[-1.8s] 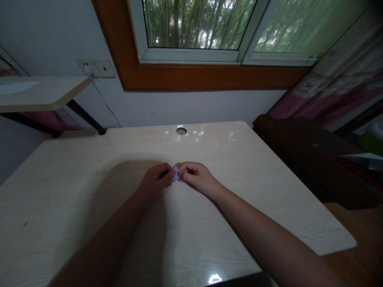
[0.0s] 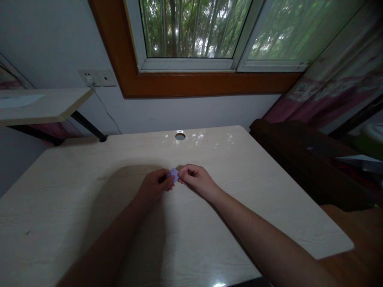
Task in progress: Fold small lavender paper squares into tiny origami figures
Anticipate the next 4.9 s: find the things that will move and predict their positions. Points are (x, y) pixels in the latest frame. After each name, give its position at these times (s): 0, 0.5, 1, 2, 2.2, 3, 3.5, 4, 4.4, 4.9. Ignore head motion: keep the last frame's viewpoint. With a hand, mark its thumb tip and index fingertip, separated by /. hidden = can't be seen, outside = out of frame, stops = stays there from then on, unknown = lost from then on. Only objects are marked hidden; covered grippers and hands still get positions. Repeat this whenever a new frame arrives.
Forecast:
small folded lavender paper: (174, 175) (175, 175) (173, 173) (174, 175) (174, 175) (170, 174) (170, 184) (172, 175) (172, 178) (172, 172)
left hand: (175, 178)/(174, 181) (174, 180)/(172, 185) (172, 176)/(170, 180) (173, 177)/(171, 178) (173, 177)/(169, 178) (168, 174)/(165, 167) (169, 179)/(168, 168) (170, 178)/(167, 165) (172, 179)/(169, 166) (174, 178)/(170, 167)
right hand: (178, 175)/(179, 177) (178, 182)/(179, 183) (181, 172)/(179, 175) (178, 177)/(177, 179) (178, 176)/(177, 176) (177, 183)/(171, 179) (176, 186)/(168, 183) (180, 179)/(173, 177) (175, 182)/(173, 182) (177, 176)/(176, 176)

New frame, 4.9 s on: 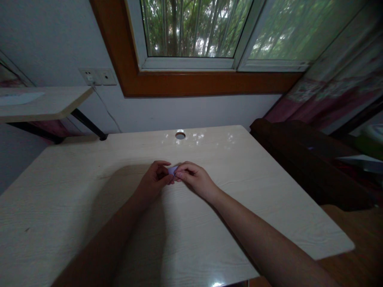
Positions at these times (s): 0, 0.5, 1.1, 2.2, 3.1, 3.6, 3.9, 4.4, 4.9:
right hand: (177, 174)/(176, 174) (178, 172)/(178, 171) (178, 172)/(178, 172) (182, 166)/(182, 167) (177, 174)/(180, 168) (177, 175)/(180, 169) (178, 173)/(179, 169) (177, 173)/(176, 174) (178, 172)/(178, 174)

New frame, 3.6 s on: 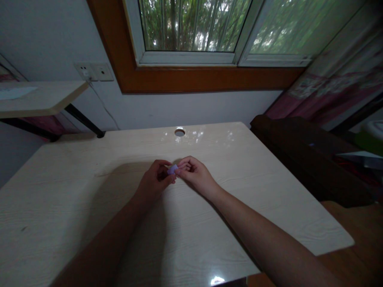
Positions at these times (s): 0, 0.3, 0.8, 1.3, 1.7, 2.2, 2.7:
right hand: (176, 172)/(179, 167) (177, 171)/(179, 167) (176, 170)/(175, 171) (177, 169)/(177, 171) (176, 170)/(176, 173) stops

